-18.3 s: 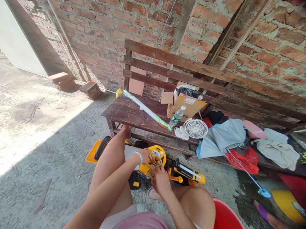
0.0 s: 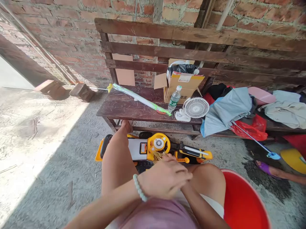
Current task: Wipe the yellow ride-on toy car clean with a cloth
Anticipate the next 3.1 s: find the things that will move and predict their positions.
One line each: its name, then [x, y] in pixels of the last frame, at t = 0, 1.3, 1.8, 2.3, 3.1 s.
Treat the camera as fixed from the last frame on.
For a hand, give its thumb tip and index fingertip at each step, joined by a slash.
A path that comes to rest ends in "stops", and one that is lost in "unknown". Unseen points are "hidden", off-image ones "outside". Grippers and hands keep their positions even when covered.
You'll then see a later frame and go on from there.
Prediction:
tan cleaning cloth: [160, 156] [167, 138] [151, 139] [162, 139] [154, 143]
left hand: [175, 172]/[178, 169] [168, 148]/[172, 145] unknown
right hand: [164, 166]/[160, 159] [170, 139]/[169, 136] [152, 142]/[150, 138] [165, 146]/[163, 141] [156, 152]/[153, 152]

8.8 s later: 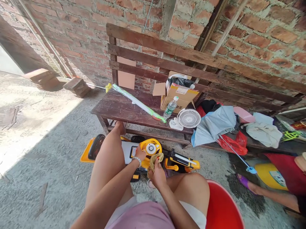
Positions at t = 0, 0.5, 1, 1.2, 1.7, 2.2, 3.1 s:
tan cleaning cloth: [155, 162] [176, 146] [187, 158] [188, 158] [182, 155] [175, 152] [172, 152]
left hand: [146, 152]/[143, 146] [152, 158]/[151, 146] [155, 159]/[155, 146] [156, 159]/[155, 146] [157, 161]/[155, 146] [155, 164]/[155, 146] [152, 161]/[154, 146]
right hand: [152, 170]/[155, 158] [176, 154]/[175, 143] [188, 163]/[186, 154] [188, 163]/[187, 157] [186, 165]/[184, 155] [175, 160]/[172, 151] [175, 157]/[173, 148]

